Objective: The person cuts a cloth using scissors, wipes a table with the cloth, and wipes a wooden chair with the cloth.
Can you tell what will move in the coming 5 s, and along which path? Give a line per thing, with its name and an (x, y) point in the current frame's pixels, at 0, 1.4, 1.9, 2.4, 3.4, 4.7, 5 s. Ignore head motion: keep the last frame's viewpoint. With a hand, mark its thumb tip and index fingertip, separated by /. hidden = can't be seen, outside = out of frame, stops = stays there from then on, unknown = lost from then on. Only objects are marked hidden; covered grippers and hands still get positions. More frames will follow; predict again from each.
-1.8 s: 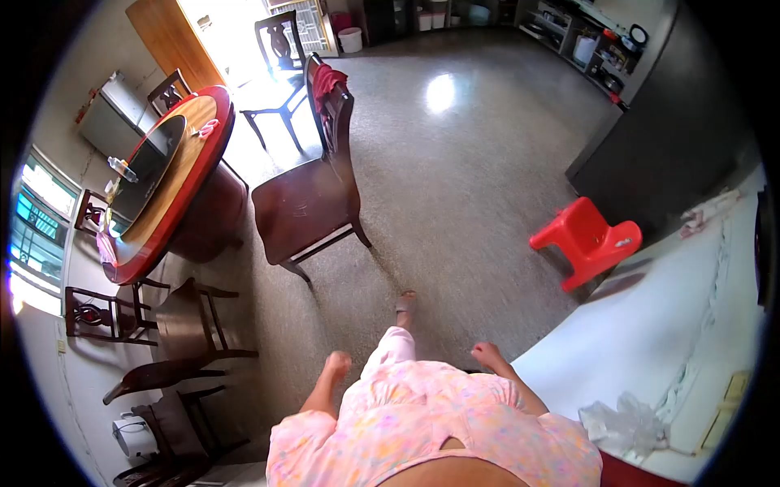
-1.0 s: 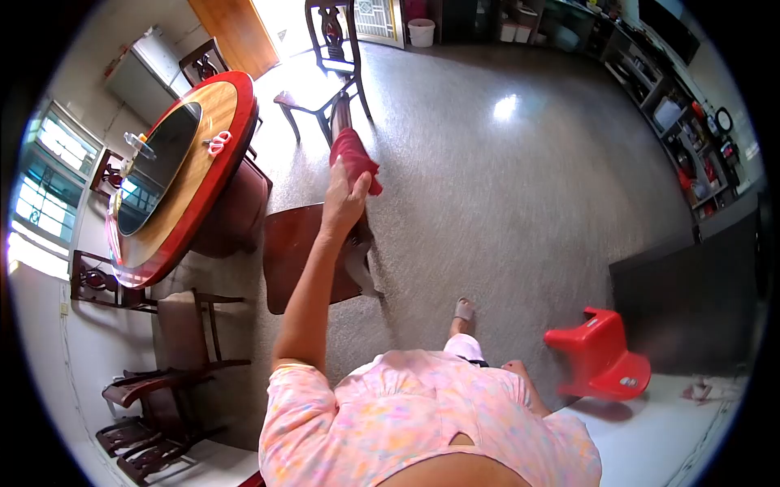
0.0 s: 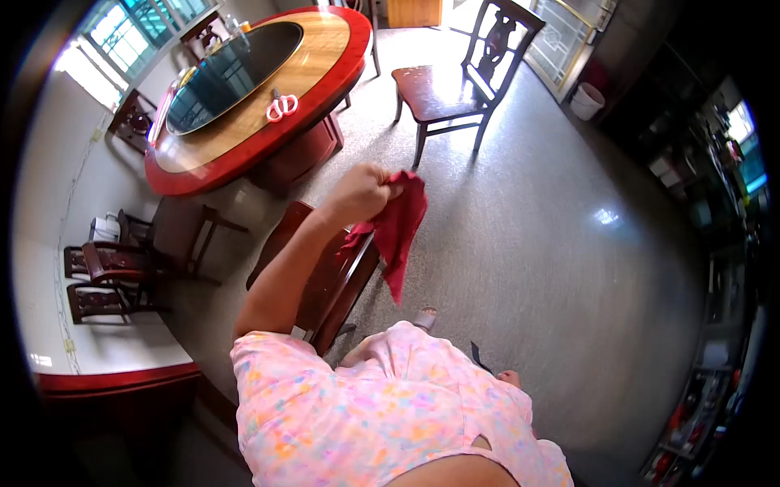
red cloth: (397, 225) (291, 94) (249, 113) (245, 113) (324, 56) (271, 96) (300, 66)
pink-handled scissors: (280, 105) (280, 105) (282, 101) (283, 99) (386, 26) (375, 34) (394, 27)
left hand: (398, 186)/(394, 195) (251, 95)/(256, 96) (233, 116)/(225, 120) (259, 123)/(248, 119) (346, 49)/(339, 45) (278, 80)/(276, 87) (318, 48)/(311, 48)
right hand: (498, 375)/(497, 377) (398, 103)/(398, 108) (282, 98)/(287, 93) (281, 97)/(282, 90) (380, 35)/(384, 25) (371, 40)/(375, 30) (387, 34)/(396, 24)

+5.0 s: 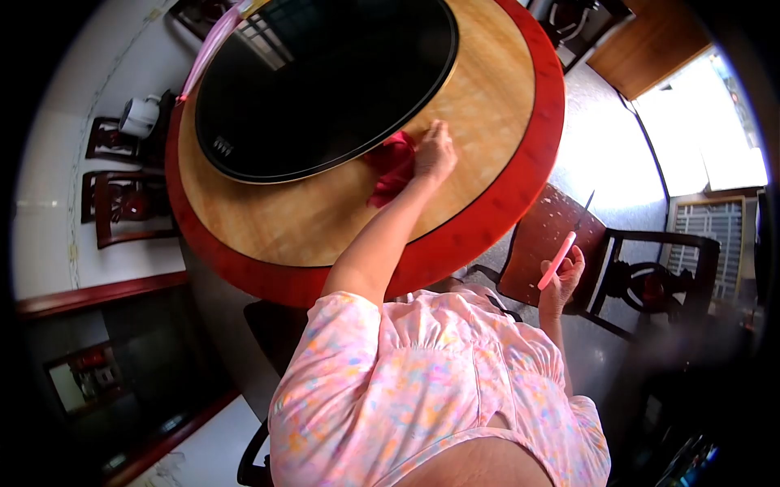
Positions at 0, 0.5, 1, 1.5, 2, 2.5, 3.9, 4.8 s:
red cloth: (392, 167) (429, 181) (424, 178) (419, 184) (432, 185) (448, 231) (280, 227) (254, 200)
pink-handled scissors: (565, 246) (590, 272) (573, 270) (570, 280) (571, 282) (585, 272) (540, 200) (420, 159)
left hand: (446, 139)/(438, 125) (417, 151)/(395, 158) (398, 162)/(391, 165) (360, 198)/(352, 202) (435, 180)/(426, 154) (456, 249)/(473, 235) (270, 227)/(277, 234) (245, 194)/(243, 190)
right hand: (543, 261)/(572, 245) (563, 273)/(585, 265) (546, 268)/(565, 256) (544, 274)/(563, 265) (540, 282)/(561, 269) (550, 279)/(571, 270) (520, 220)/(539, 201) (450, 172)/(471, 158)

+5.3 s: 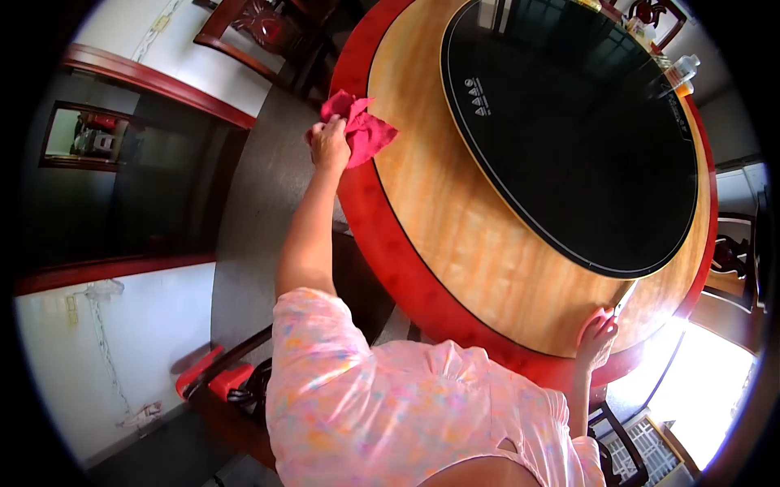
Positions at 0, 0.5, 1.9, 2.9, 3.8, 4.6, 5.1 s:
red cloth: (356, 129) (459, 310) (546, 431) (567, 450) (586, 422) (583, 448) (584, 442)
pink-handled scissors: (607, 317) (610, 340) (611, 394) (604, 314) (577, 464) (573, 472) (573, 475)
left hand: (345, 131)/(347, 120) (452, 321)/(455, 307) (557, 422)/(562, 418) (600, 329)/(604, 308) (555, 477)/(562, 456) (538, 486)/(563, 465) outside/(558, 467)
right hand: (598, 321)/(614, 321) (596, 326)/(613, 317) (547, 449)/(540, 429) (585, 466)/(587, 445) (558, 424)/(567, 412) (575, 441)/(585, 441) (572, 435)/(577, 428)

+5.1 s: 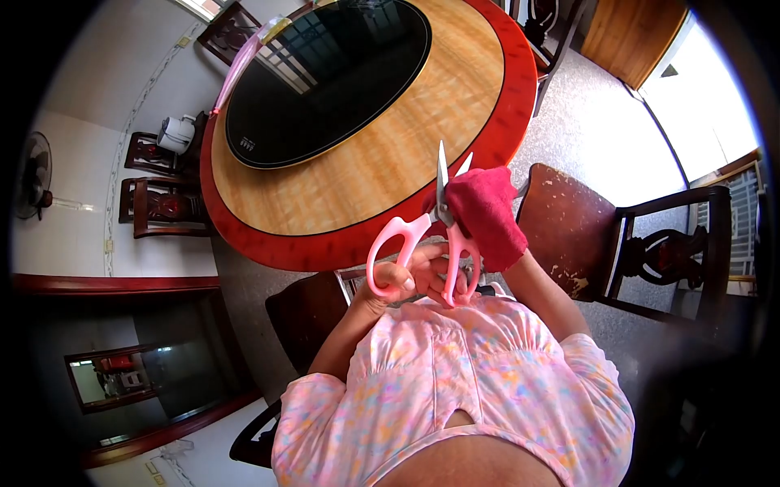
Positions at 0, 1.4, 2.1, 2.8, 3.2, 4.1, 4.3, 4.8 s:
red cloth: (486, 214) (479, 202) (521, 181) (502, 203) (479, 220) (538, 222) (586, 263) (558, 400)
pink-handled scissors: (434, 229) (428, 195) (401, 207) (383, 209) (408, 213) (466, 256) (454, 246) (518, 309)
left hand: (417, 290)/(461, 254) (426, 227)/(390, 183) (399, 241)/(373, 196) (382, 250)/(355, 205) (413, 247)/(406, 206) (434, 296)/(463, 274) (432, 285)/(454, 270) (504, 325)/(511, 320)
right hand: (447, 220)/(444, 211) (445, 194)/(450, 183) (492, 180)/(502, 167) (464, 204)/(468, 200) (454, 196)/(455, 205) (523, 196)/(514, 205) (591, 238)/(580, 240) (589, 375)/(560, 373)

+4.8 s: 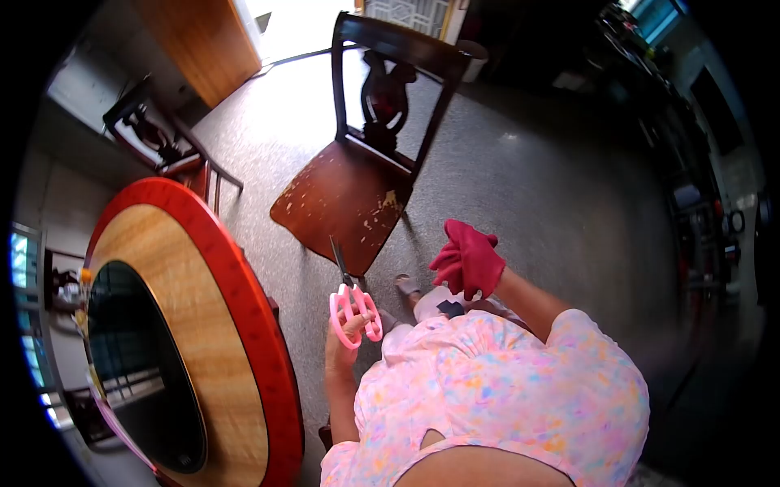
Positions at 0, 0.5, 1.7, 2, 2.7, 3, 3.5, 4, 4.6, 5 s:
red cloth: (469, 259) (567, 229) (643, 186) (658, 179) (672, 145) (672, 152) (685, 149) (689, 154) (695, 162) (698, 169)
pink-handled scissors: (350, 300) (550, 212) (645, 130) (659, 124) (672, 116) (680, 129) (687, 137) (691, 140) (697, 148) (693, 149)
left hand: (365, 314)/(368, 302) (483, 234)/(480, 239) (625, 148)/(625, 150) (643, 135)/(639, 139) (661, 123)/(658, 125) (672, 136)/(670, 140) (675, 140)/(673, 141) (682, 144)/(682, 144) (686, 148)/(686, 149) (684, 152)/(682, 151)
right hand: (450, 224)/(442, 255) (559, 209)/(553, 209) (650, 184)/(640, 178) (663, 176)/(653, 172) (675, 145)/(670, 140) (675, 155)/(672, 148) (689, 151)/(685, 146) (690, 153)/(686, 151) (697, 160)/(694, 160) (699, 167)/(697, 169)

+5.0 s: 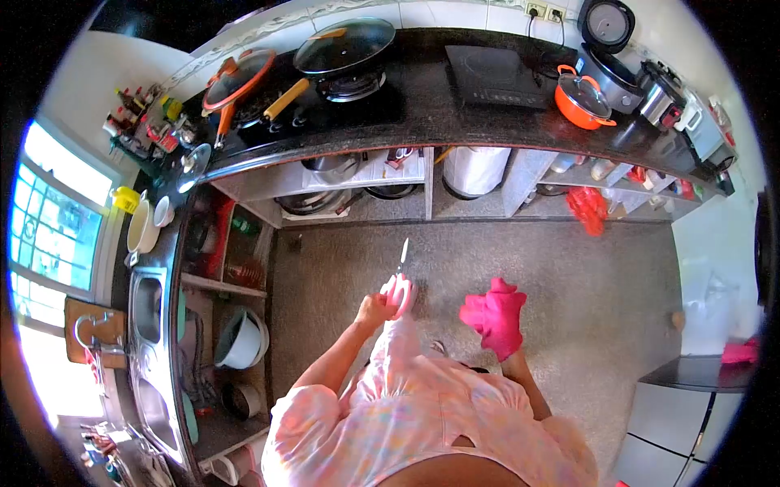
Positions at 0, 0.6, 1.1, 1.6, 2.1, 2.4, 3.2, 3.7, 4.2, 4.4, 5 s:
red cloth: (495, 317) (500, 226) (497, 204) (512, 206) (536, 321) (521, 424) outside outside outside outside outside
pink-handled scissors: (399, 282) hidden hidden hidden hidden (402, 154) (402, 154) hidden hidden hidden hidden
left hand: (397, 303)/(392, 306) (393, 196)/(387, 197) (390, 202)/(385, 202) (428, 245)/(426, 244) (484, 243)/(482, 239) (516, 369)/(521, 368) outside outside outside outside outside
right hand: (488, 298)/(487, 298) (485, 223)/(493, 220) (479, 196)/(489, 191) (506, 186)/(510, 191) (547, 295)/(544, 297) (543, 407)/(537, 405) outside outside outside outside outside

